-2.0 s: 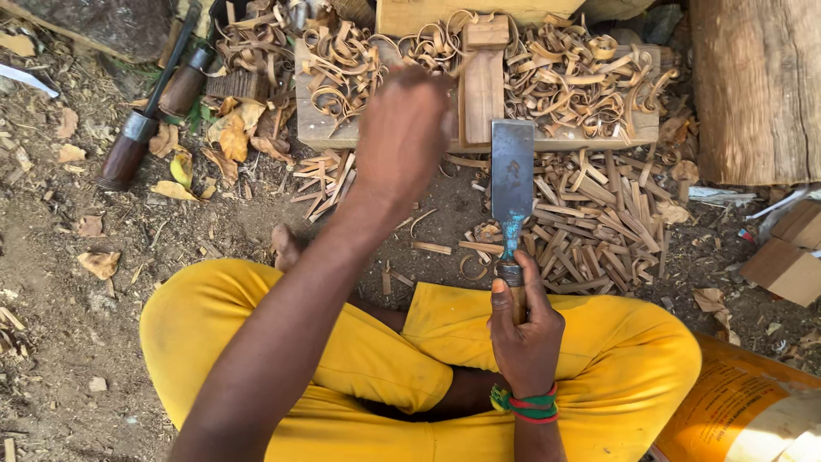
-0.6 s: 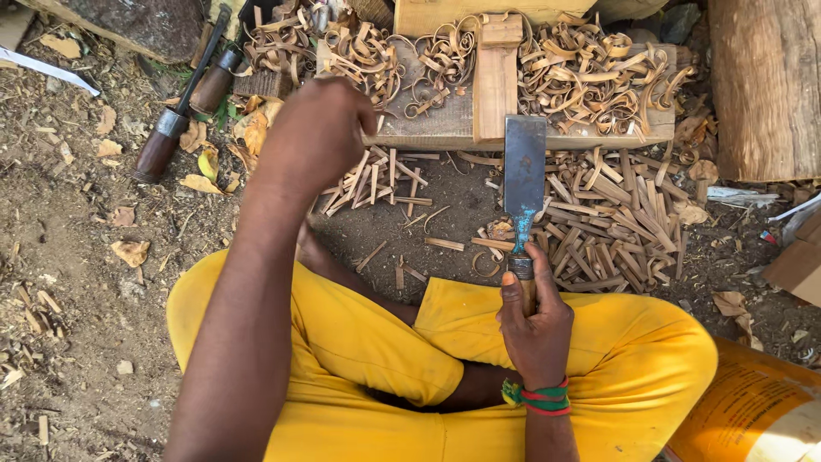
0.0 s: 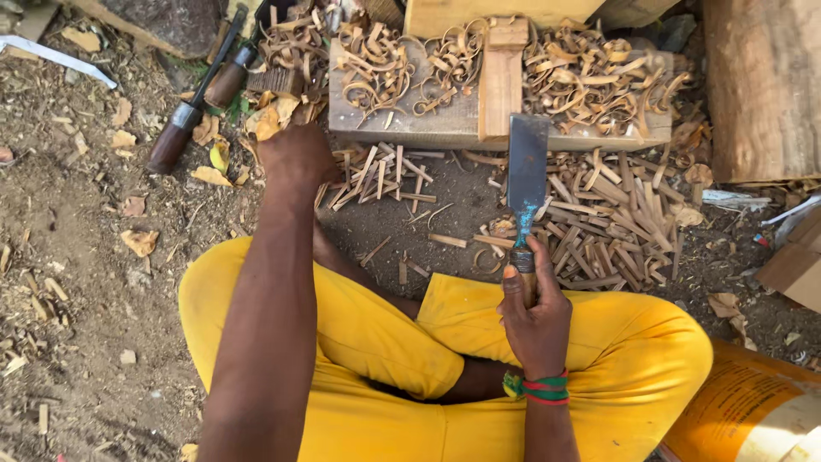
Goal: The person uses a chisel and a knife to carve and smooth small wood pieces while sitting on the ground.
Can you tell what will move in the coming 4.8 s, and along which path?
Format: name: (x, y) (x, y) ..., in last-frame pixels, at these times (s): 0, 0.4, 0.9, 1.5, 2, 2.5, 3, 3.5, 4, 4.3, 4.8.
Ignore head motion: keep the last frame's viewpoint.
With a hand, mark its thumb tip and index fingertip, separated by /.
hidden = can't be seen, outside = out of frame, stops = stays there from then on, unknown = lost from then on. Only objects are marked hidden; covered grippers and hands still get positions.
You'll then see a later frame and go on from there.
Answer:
wide flat chisel with blue-stained blade and wooden handle: (526, 213) (522, 213) (551, 233) (675, 261) (615, 232) (623, 229) (621, 227) (621, 229) (612, 227) stops
small pale wooden stick: hidden hidden hidden (536, 272) (536, 272) (536, 272) (536, 272) (536, 272) (536, 214) (537, 173) (504, 123)
left hand: (330, 176)/(310, 153) (342, 155)/(336, 143) (368, 165)/(371, 160) (502, 204)/(506, 200) (513, 208)/(516, 205) (540, 222)/(544, 223) (512, 260)/(519, 260) (516, 266)/(528, 262) (526, 256)/(540, 252) (527, 165)/(550, 149) (497, 106)/(509, 72)
right hand: (505, 273)/(529, 238) (501, 273)/(521, 239) (538, 288)/(551, 257) (616, 304)/(645, 268) (584, 284)/(614, 257) (587, 281)/(614, 256) (587, 280)/(610, 256) (587, 282)/(612, 256) (580, 281)/(605, 255) (579, 280)/(603, 255) (587, 282)/(607, 258)

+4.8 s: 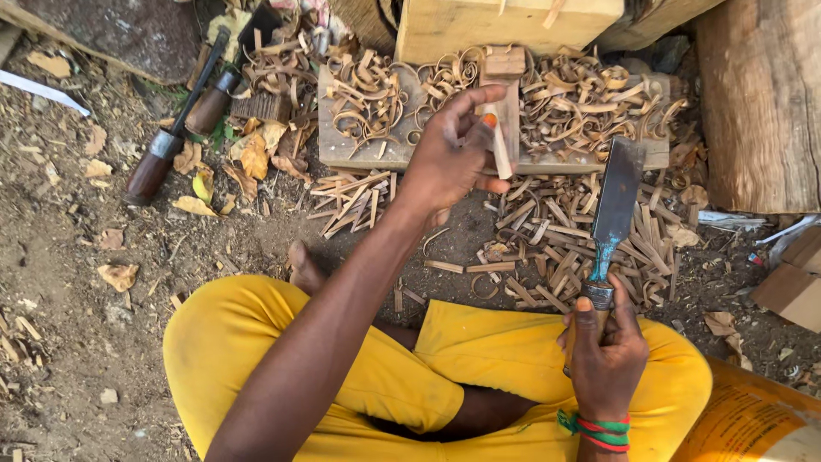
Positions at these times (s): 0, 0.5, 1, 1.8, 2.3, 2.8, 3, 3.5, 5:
wide flat chisel with blue-stained blade and wooden handle: (605, 248) (607, 249) (606, 246) (551, 252) (532, 255) (525, 281) (511, 273) (534, 274) (510, 252)
small pale wooden stick: (498, 145) (518, 135) (508, 107) (513, 101) (504, 114) (494, 109) (494, 108) (495, 107) (503, 98)
left hand: (489, 126)/(501, 90) (538, 168)/(532, 89) (509, 157)/(528, 147) (484, 147)/(504, 126) (501, 171)/(498, 168) (488, 165)/(487, 165) (490, 158)/(492, 159) (491, 170)/(497, 126) (466, 159)/(498, 117)
right hand: (583, 301)/(601, 274) (586, 303)/(606, 275) (585, 303)/(607, 275) (534, 324)/(567, 287) (520, 323)/(546, 288) (513, 347)/(539, 312) (502, 340)/(523, 306) (518, 340)/(539, 303) (498, 321)/(521, 282)

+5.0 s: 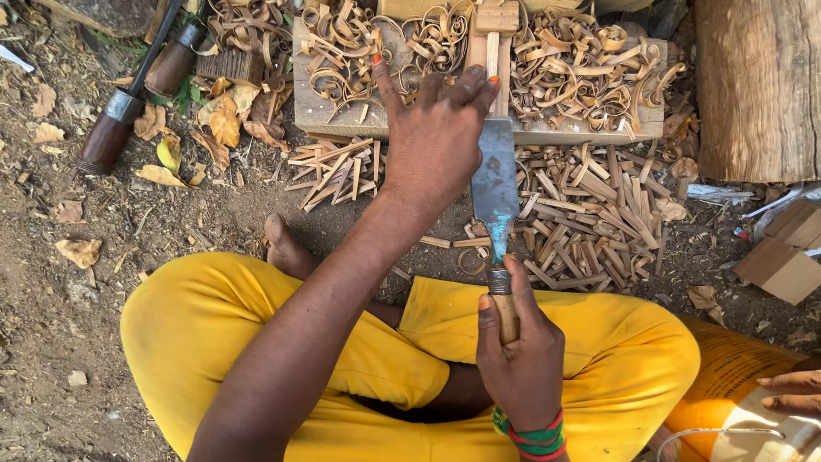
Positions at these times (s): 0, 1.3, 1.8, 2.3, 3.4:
left hand: (454, 130)/(487, 85) (468, 142)/(487, 86) (466, 129)/(496, 81) stops

